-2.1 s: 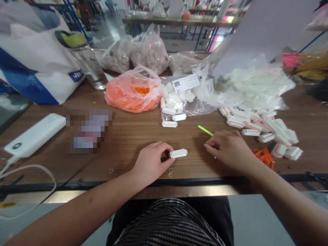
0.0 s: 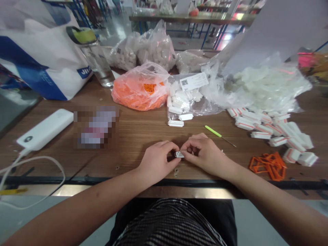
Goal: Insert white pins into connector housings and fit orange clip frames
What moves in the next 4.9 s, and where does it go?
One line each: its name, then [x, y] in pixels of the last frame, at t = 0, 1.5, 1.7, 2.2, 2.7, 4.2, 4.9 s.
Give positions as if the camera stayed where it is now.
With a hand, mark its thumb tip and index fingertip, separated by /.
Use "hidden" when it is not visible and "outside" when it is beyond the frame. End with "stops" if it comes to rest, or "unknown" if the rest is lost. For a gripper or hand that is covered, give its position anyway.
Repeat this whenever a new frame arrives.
right hand: [182, 151]/[184, 154] [224, 148]/[220, 151] [223, 148]/[223, 152] [192, 153]/[193, 157] [181, 152]/[181, 158] [183, 158]/[183, 160] [224, 150]/[227, 156]

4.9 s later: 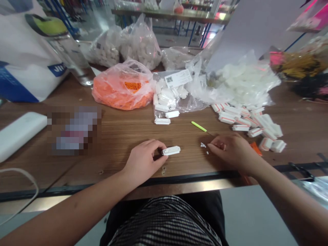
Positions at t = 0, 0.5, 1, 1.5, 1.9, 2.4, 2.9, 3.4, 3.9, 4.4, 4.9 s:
white connector housing: [162, 121] [162, 121] [162, 121] [162, 121] [162, 121] [162, 121] [162, 123] [172, 117] [170, 133] [160, 136] [160, 135]
left hand: [164, 156]/[165, 152] [164, 155]/[165, 152] [165, 156]/[166, 153] [165, 156]/[165, 153] [165, 155]/[166, 153] [164, 156]/[165, 153] [165, 156]/[165, 153] [165, 156]/[165, 153] [164, 146]/[161, 129] [161, 141]/[161, 132] [162, 139]/[160, 134]
right hand: [209, 145]/[212, 150] [210, 146]/[211, 150] [179, 148]/[181, 153] [169, 150]/[172, 153] [171, 158]/[167, 155] [175, 127]/[173, 124] [167, 126]/[165, 120] [174, 119]/[177, 124] [173, 136]/[173, 134] [172, 131]/[168, 129] [239, 146]/[237, 147]

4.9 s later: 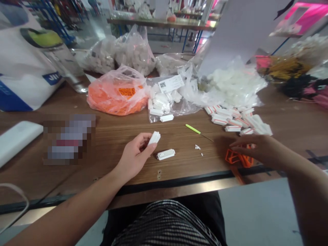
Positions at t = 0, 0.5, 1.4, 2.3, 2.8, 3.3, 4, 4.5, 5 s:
orange clip frame: hidden hidden [224, 142] [160, 142] stops
left hand: [157, 143]/[155, 138] [157, 143]/[155, 138] [156, 144]/[155, 138] [161, 149]/[160, 138] [159, 146]/[161, 136] [160, 147]/[162, 136] [159, 145]/[161, 133] [160, 148]/[163, 136] [159, 146]/[163, 136]
right hand: [232, 147]/[231, 148] [229, 147]/[228, 150] [221, 139]/[225, 143] [161, 146]/[163, 149] [156, 145]/[161, 141] [158, 142]/[160, 139] [158, 141]/[157, 138] [157, 145]/[161, 140] [157, 142]/[160, 139]

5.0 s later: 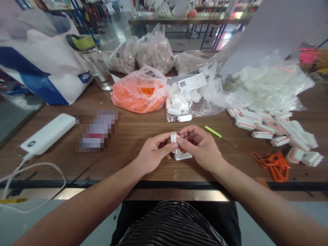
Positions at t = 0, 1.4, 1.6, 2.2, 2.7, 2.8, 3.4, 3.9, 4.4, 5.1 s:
orange clip frame: [178, 141] [172, 140] [171, 140] [171, 139] [172, 139] [171, 139] [172, 139] [173, 140] [175, 143] [173, 138]
left hand: [179, 145]/[181, 135] [170, 133]/[174, 134] [169, 133]/[174, 134] [170, 133]/[175, 132] [173, 140]/[175, 131] [172, 139]/[174, 129] [174, 142]/[176, 131] [175, 145]/[179, 133] [177, 151]/[181, 135] [174, 141]/[176, 130]
right hand: [177, 140]/[180, 138] [173, 147]/[176, 148] [173, 148]/[176, 148] [174, 148]/[175, 149] [182, 140]/[181, 141] [180, 142]/[180, 142] [177, 146]/[177, 147] [178, 144]/[177, 142] [180, 142]/[179, 144] [178, 146]/[175, 142]

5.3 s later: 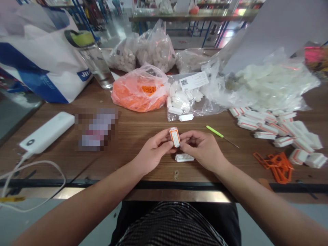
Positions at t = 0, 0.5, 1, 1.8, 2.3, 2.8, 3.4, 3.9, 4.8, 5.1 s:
white connector housing: [175, 137] [174, 137] [177, 136] [179, 139] [179, 129] stops
left hand: [176, 142]/[179, 130] [177, 147]/[182, 133] [176, 143]/[182, 137] [171, 144]/[177, 134] [173, 143]/[174, 135] [184, 167]/[185, 153] [185, 165]/[186, 154] [183, 164]/[186, 154] [183, 162]/[183, 156] [184, 162]/[183, 156]
right hand: [180, 145]/[177, 141] [181, 146]/[178, 141] [179, 144]/[179, 142] [182, 140]/[179, 136] [193, 125]/[189, 121] [224, 154]/[221, 154] [228, 150]/[221, 150] [230, 153]/[224, 153] [190, 156]/[190, 161] [187, 155]/[187, 160]

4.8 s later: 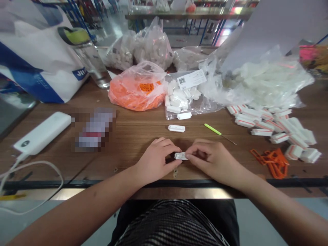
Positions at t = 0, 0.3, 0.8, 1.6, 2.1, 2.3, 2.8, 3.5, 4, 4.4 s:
right hand: [189, 154]/[189, 159] [186, 153]/[185, 158] [184, 153]/[184, 157] [204, 143]/[200, 146] [214, 143]/[217, 147] [215, 139]/[217, 144] [216, 142]/[216, 146] [185, 151]/[186, 155] [202, 146]/[196, 146] [218, 146]/[216, 149]

